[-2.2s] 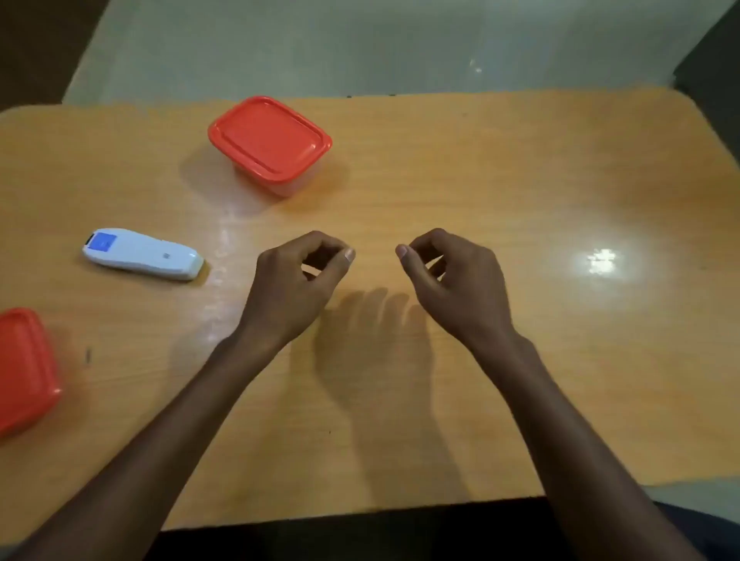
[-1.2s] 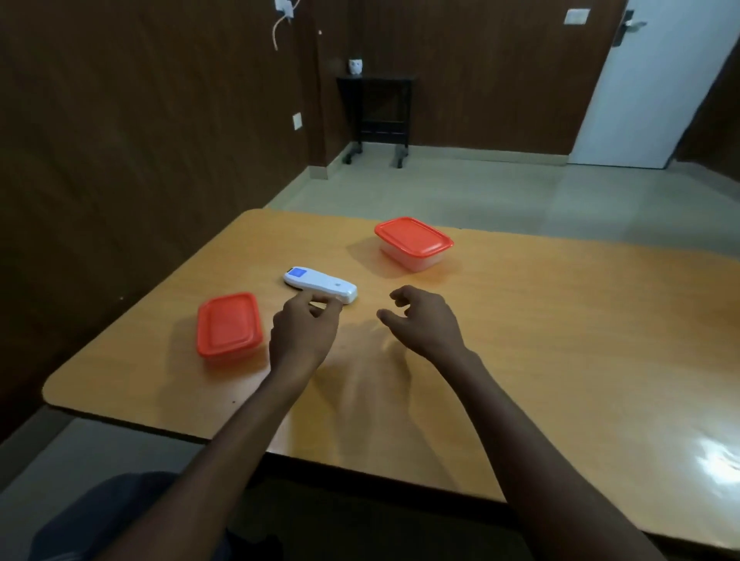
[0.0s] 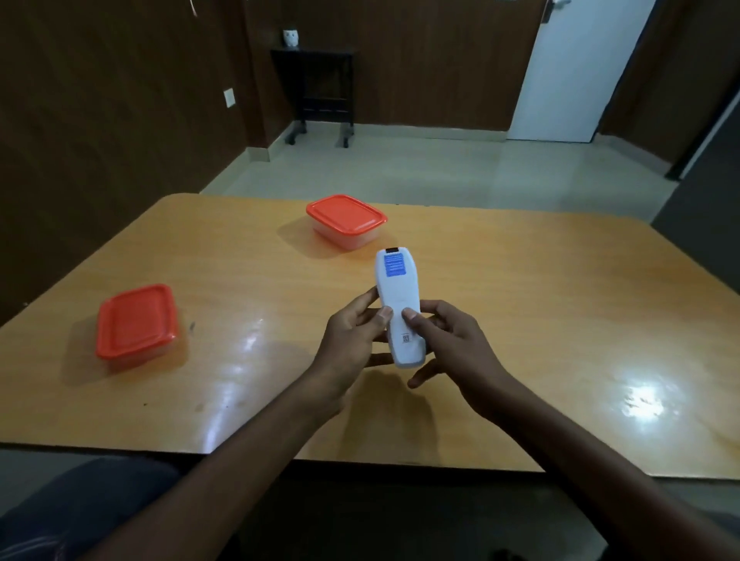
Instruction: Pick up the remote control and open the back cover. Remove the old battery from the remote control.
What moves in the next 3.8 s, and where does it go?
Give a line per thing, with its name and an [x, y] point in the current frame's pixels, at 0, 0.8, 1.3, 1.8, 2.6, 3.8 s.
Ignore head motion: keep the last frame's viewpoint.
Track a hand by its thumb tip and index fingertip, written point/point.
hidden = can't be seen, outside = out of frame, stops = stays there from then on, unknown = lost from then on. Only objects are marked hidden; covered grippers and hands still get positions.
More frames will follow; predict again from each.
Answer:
white remote control: [400, 305] [400, 289] [407, 284] [377, 291] [374, 303] [384, 302]
white battery cover: [406, 339] [402, 327] [410, 322] [410, 317] [449, 304] [460, 307]
left hand: [386, 309]/[382, 284] [398, 293]/[384, 271] [403, 292]/[390, 266] [383, 289]/[376, 276] [373, 290]/[372, 282] [392, 297]/[380, 276]
right hand: [405, 312]/[408, 305] [403, 293]/[404, 283] [408, 294]/[411, 265] [390, 323]/[399, 293] [444, 304]/[460, 300] [389, 330]/[397, 319]

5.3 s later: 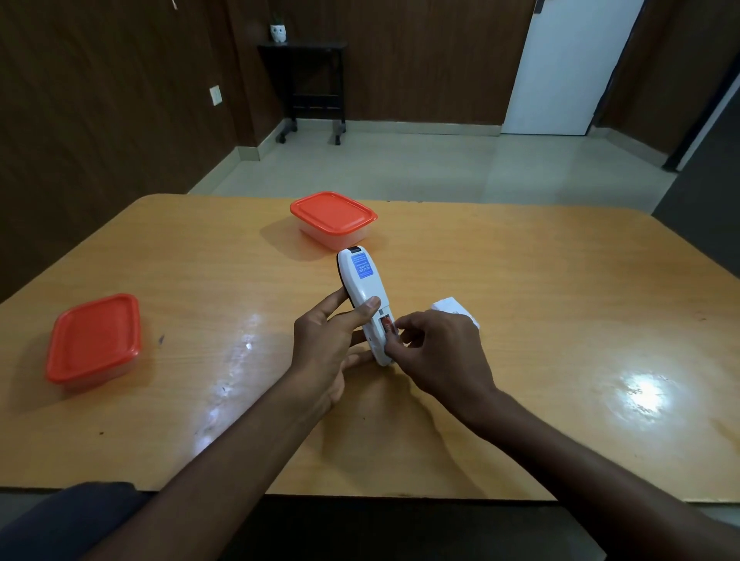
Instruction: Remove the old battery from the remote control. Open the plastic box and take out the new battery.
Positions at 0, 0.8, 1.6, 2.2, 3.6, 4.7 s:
white remote control: [368, 304] [364, 327] [371, 330] [366, 328] [370, 336] [370, 355]
red battery: [387, 326] [387, 334] hidden hidden hidden [433, 344]
red battery: hidden hidden hidden [380, 338] hidden [430, 327]
left hand: [381, 304]/[363, 283] [369, 312]/[356, 305] [380, 318]/[363, 307] [370, 315]/[360, 307] [368, 328]/[360, 313] [318, 271]/[317, 272]
right hand: [388, 326]/[390, 328] [389, 338]/[391, 320] [391, 334]/[386, 338] [390, 342]/[378, 346] [426, 328]/[427, 321] [357, 247]/[351, 224]

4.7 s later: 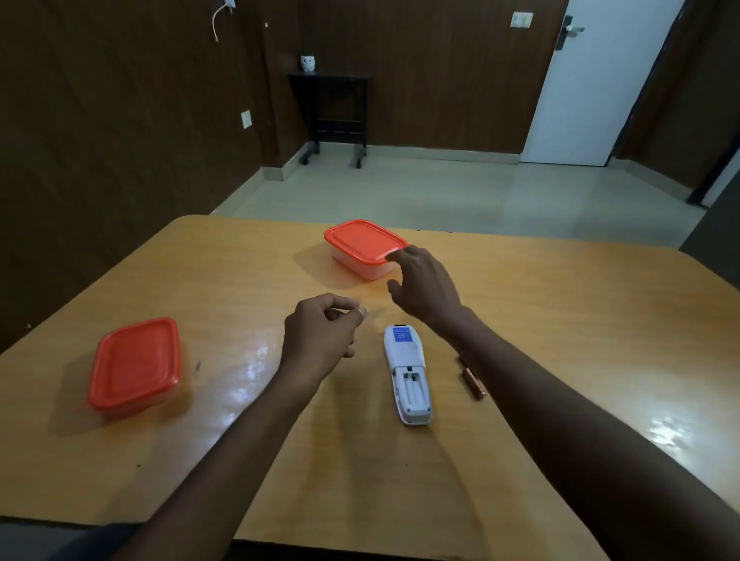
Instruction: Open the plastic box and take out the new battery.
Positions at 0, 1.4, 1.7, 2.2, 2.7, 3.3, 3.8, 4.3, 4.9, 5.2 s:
large clear plastic box: [365, 266] [402, 360] [406, 361] [407, 356] [411, 315] [430, 322] [429, 327] [501, 363] [575, 424] [582, 439]
large red lid: [364, 241] [422, 314] [425, 312] [429, 300] [456, 269] [485, 301] [487, 310] stops
left hand: [361, 305]/[359, 305] [386, 286]/[453, 316] [396, 292]/[458, 315] [391, 289]/[448, 308] [388, 278]/[417, 289] [396, 293]/[437, 304] [406, 290]/[435, 298] [470, 337]/[475, 348] [521, 425]/[519, 401] [489, 387]/[496, 377]
right hand: [394, 279]/[389, 256] [453, 389]/[446, 331] [462, 383]/[456, 330] [480, 367]/[467, 322] [521, 311]/[515, 294] [516, 316]/[525, 314] [490, 354]/[490, 353] [549, 349]/[537, 368] [629, 421]/[638, 426] [579, 380]/[590, 379]

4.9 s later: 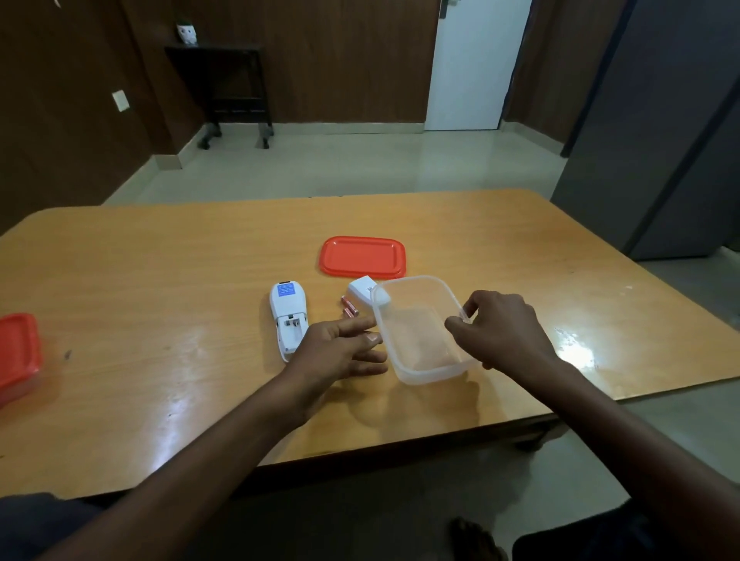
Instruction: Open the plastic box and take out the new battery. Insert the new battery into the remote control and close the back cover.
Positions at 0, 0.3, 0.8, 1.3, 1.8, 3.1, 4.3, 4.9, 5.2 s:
red battery: [348, 313] [348, 313] [349, 303] [351, 293] [410, 351] [433, 336] [433, 336] hidden hidden
red battery: [349, 304] [352, 296] [358, 281] [363, 266] [439, 336] [437, 335] [437, 335] hidden hidden
large clear plastic box: [421, 330] [423, 339] [423, 339] [423, 339] [423, 339] [423, 339] [423, 339] [423, 339] [431, 372]
large red lid: [363, 257] [363, 257] [363, 257] [363, 257] [363, 257] [363, 257] [394, 266] [428, 325] [425, 326]
left hand: [377, 339]/[379, 322] [352, 314]/[359, 306] [342, 317]/[346, 313] [356, 296]/[349, 286] [419, 325]/[409, 314] [383, 318]/[375, 311] [344, 270]/[365, 276] [381, 314]/[375, 302] [384, 321]/[384, 313]
right hand: [458, 318]/[470, 323] [419, 294]/[429, 292] [345, 294]/[340, 292] [358, 271]/[366, 258] [426, 322]/[425, 308] [404, 279]/[399, 272] [460, 273]/[458, 284] [468, 315]/[465, 322] [470, 322]/[467, 331]

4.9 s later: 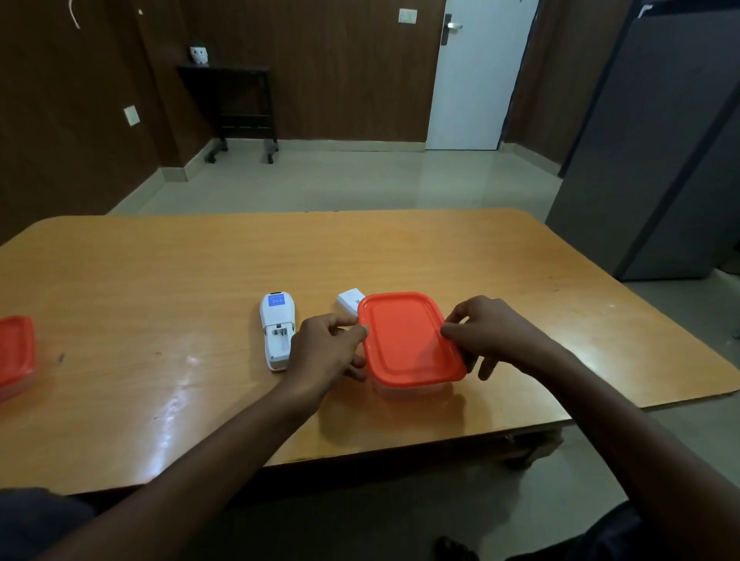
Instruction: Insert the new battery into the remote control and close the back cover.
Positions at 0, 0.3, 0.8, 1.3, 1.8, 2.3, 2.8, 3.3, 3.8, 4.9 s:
large clear plastic box: [413, 383] [409, 383] [407, 350] [408, 350] [422, 354] [435, 378] [425, 374] [387, 301] [374, 288] [389, 294]
large red lid: [410, 338] [408, 339] [409, 335] [411, 337] [425, 344] [437, 372] [429, 368] [388, 291] [375, 277] [388, 274]
left hand: [364, 325]/[358, 314] [366, 332]/[367, 325] [367, 320]/[369, 312] [370, 318]/[373, 308] [379, 322]/[386, 311] [402, 330]/[412, 316] [402, 335]/[395, 327] [365, 295]/[360, 296] [365, 300]/[355, 299] [383, 294]/[361, 289]
right hand: [448, 328]/[445, 335] [449, 336]/[447, 345] [441, 303]/[436, 314] [441, 287]/[433, 288] [426, 275]/[421, 285] [413, 257]/[443, 300] [412, 259]/[440, 293] [437, 261]/[435, 286] [442, 251]/[428, 278] [392, 324]/[420, 256]

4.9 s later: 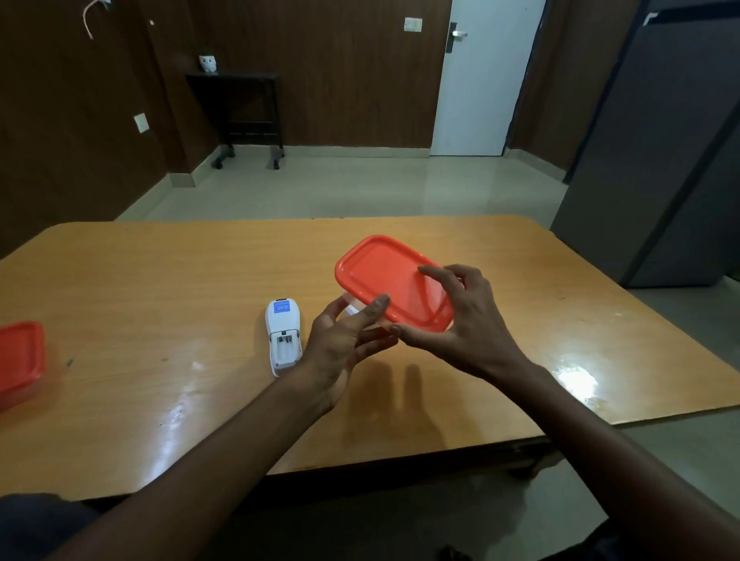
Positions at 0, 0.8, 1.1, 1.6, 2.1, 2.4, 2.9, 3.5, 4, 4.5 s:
large clear plastic box: [395, 303] [510, 256] [505, 230] [506, 225] [517, 233] stops
large red lid: [394, 282] [526, 240] [525, 219] stops
small clear plastic box: [18, 392] [18, 392] [18, 392] [18, 392] [18, 392] [18, 392] [49, 382] [259, 347] [301, 359] [316, 326]
small red lid: [15, 357] [15, 357] [15, 357] [15, 357] [15, 357] [15, 357] [22, 351] [259, 309] [307, 319] [352, 280]
left hand: [389, 303]/[366, 297] [460, 307]/[439, 281] [459, 307]/[438, 280] [460, 305]/[439, 279] [348, 293]/[340, 295] [112, 351]/[115, 356] outside [210, 316]/[256, 314] [282, 306]/[332, 313] [292, 301]/[324, 293]
right hand: [398, 332]/[426, 265] [508, 254]/[520, 253] [508, 228]/[517, 233] [498, 221]/[517, 223] [383, 270]/[392, 270] [197, 336]/[206, 332] [43, 383]/[27, 354] [248, 356]/[247, 336] [312, 377]/[309, 346] [372, 279]/[374, 267]

